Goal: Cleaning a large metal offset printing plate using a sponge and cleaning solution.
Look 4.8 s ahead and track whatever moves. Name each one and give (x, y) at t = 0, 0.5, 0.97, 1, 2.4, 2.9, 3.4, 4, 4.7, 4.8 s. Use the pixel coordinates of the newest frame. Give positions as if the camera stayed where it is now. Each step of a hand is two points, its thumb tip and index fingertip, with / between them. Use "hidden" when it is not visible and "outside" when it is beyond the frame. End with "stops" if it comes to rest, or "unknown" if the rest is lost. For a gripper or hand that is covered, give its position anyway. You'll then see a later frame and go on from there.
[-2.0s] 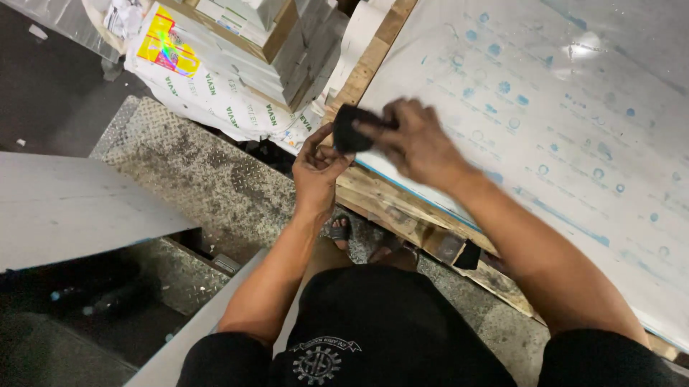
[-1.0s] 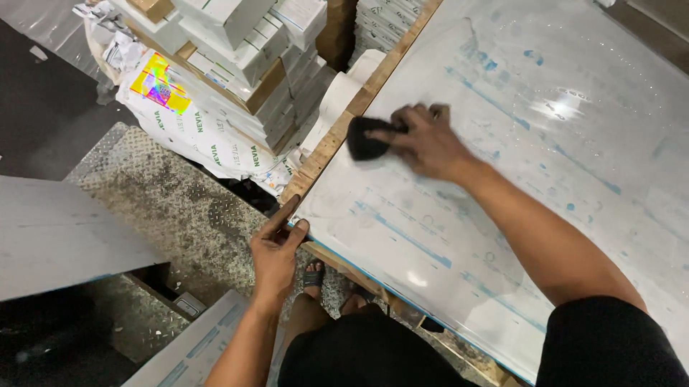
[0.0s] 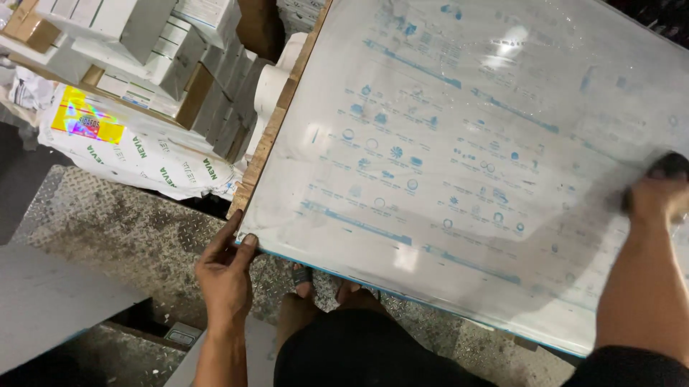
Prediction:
black sponge: (350, 120) (360, 103) (625, 136) (594, 117) outside (367, 233) (550, 278) (584, 279) (425, 116) (516, 125)
large metal printing plate with blue images: (506, 145) (545, 155) (534, 152) (533, 149) (508, 138) (494, 154) (491, 169) (486, 197) (495, 186) (503, 177)
left hand: (251, 237)/(238, 214) (247, 243)/(236, 218) (240, 251)/(228, 221) (239, 250)/(228, 221) (225, 220)/(220, 194) (232, 223)/(226, 196) (237, 231)/(230, 200) (235, 230)/(226, 200) (234, 247)/(229, 217) (233, 258)/(228, 227)

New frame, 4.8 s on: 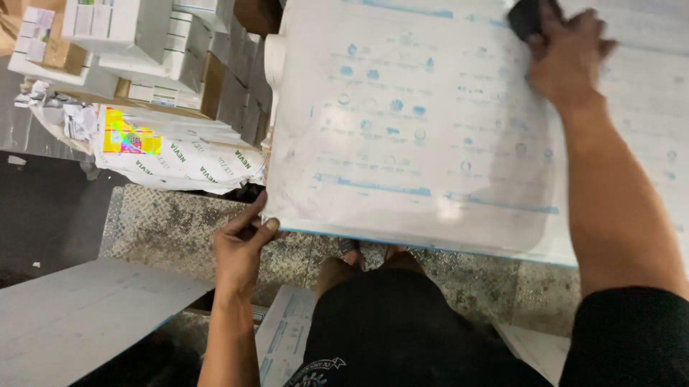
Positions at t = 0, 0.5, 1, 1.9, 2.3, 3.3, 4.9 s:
black sponge: (530, 18) (566, 22) outside outside outside outside outside
large metal printing plate with blue images: (527, 70) (551, 57) (598, 23) (576, 41) (587, 41) (495, 14) (559, 26)
left hand: (276, 222)/(265, 196) (288, 91)/(288, 76) (310, 74)/(310, 59) (291, 87)/(294, 64) (297, 82)/(300, 59) (304, 81)/(305, 53) (305, 91)/(306, 71)
right hand: (536, 46)/(537, 17) (557, 53)/(575, 19) outside outside unknown

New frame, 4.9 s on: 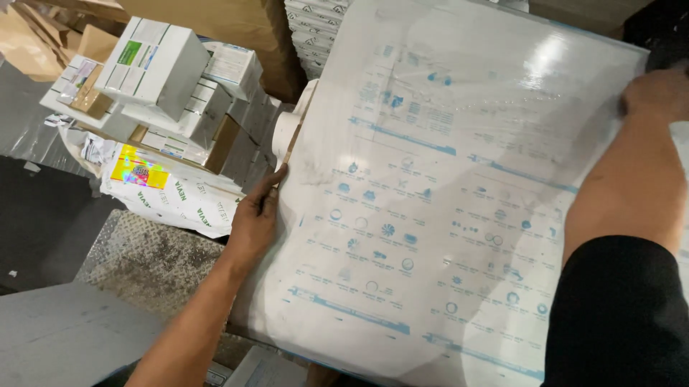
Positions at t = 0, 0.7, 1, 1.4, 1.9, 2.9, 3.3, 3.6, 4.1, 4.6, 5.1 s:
black sponge: (668, 59) (550, 55) outside (366, 92) outside outside (332, 127) outside (361, 125) outside (319, 163)
large metal printing plate with blue images: (527, 193) (562, 215) (569, 215) (561, 222) (535, 218) (540, 210) (542, 222) (540, 206) (552, 214) (552, 189) (547, 214)
left hand: (275, 190)/(283, 170) (278, 188)/(286, 168) (278, 188)/(287, 168) (279, 188)/(288, 169) (276, 184)/(283, 164) (270, 176)/(278, 159) (268, 177)/(277, 160) (271, 173)/(280, 156) (272, 168)/(282, 154) (267, 163)/(275, 149) (272, 166)/(281, 150)
right hand: (618, 53)/(657, 35) (547, 83)/(562, 54) outside (378, 111)/(371, 90) outside outside (346, 150)/(339, 123) (662, 245)/outside (369, 163)/(373, 132) outside (339, 195)/(332, 159)

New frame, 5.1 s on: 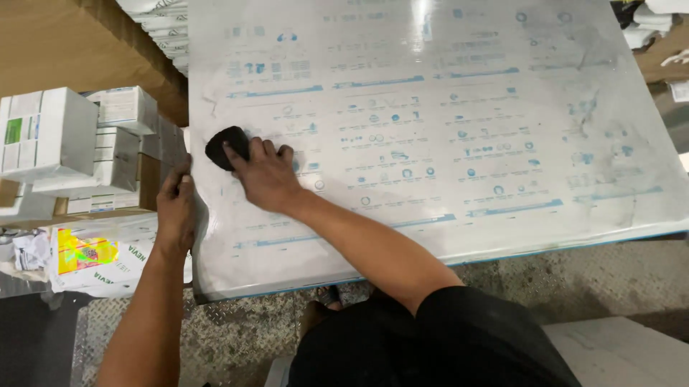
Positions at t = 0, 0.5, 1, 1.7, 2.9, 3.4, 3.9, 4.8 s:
black sponge: (227, 148) (575, 114) (378, 142) (281, 223) (552, 149) (203, 136) (242, 161) (307, 203)
large metal printing plate with blue images: (425, 102) (419, 102) (415, 115) (400, 124) (423, 121) (342, 106) (305, 102) (322, 141)
left hand: (189, 175)/(191, 159) (187, 172)/(188, 156) (190, 174)/(190, 156) (193, 172)/(194, 157) (200, 179)/(200, 169) (181, 188)/(185, 176) (175, 186)/(180, 175) (182, 192)/(186, 181)
right hand: (260, 167)/(238, 141) (539, 136)/(557, 116) (400, 175)/(390, 144) (324, 242)/(299, 216) (533, 167)/(553, 148) (228, 144)/(200, 136) unknown

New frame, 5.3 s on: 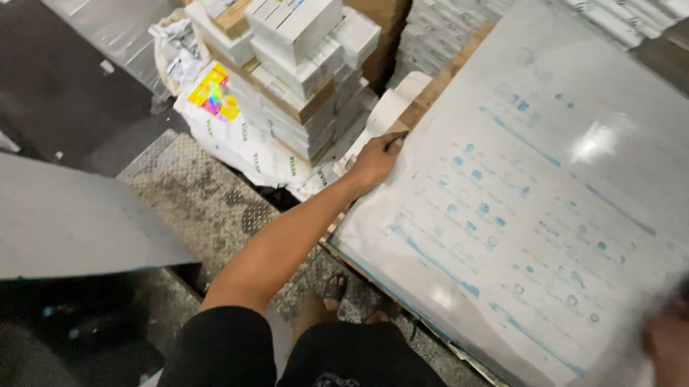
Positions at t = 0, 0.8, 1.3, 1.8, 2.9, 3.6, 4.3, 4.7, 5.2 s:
black sponge: (513, 244) (584, 255) outside outside outside outside outside outside outside
large metal printing plate with blue images: (565, 199) (626, 252) (605, 241) (679, 288) outside (676, 324) (670, 290) outside outside
left hand: (401, 140)/(405, 133) (420, 127)/(418, 122) (405, 113)/(404, 112) (449, 198)/(438, 203) (521, 351)/(512, 349) (516, 353)/(511, 346) (506, 342)/(505, 340) (524, 357)/(519, 345) (516, 376)/(507, 357)

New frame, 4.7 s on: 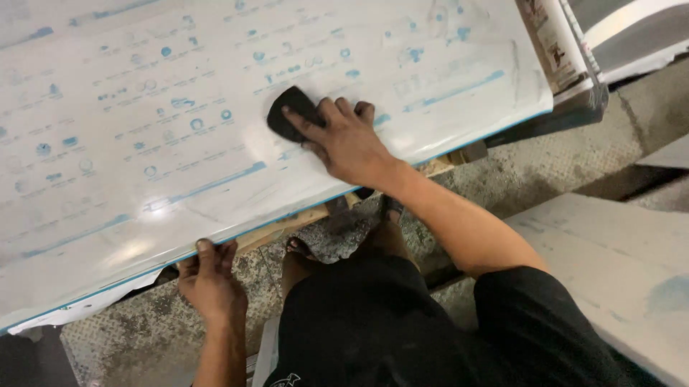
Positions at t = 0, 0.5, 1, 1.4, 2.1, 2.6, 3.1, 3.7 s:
black sponge: (293, 115) (393, 47) outside (525, 5) (507, 29) outside outside (484, 9)
large metal printing plate with blue images: (205, 70) (253, 58) (274, 57) (380, 36) outside outside outside outside
left hand: (203, 245)/(202, 239) (207, 265)/(199, 259) (183, 255)/(174, 245) (295, 244)/(274, 234) (528, 111)/(512, 113) (523, 117)/(507, 126) (517, 120)/(495, 129) (518, 111)/(495, 120)
right hand: (334, 124)/(313, 94) (421, 71)/(397, 46) (510, 18)/outside (542, 29)/(527, 6) (537, 25)/(505, 37) outside outside outside

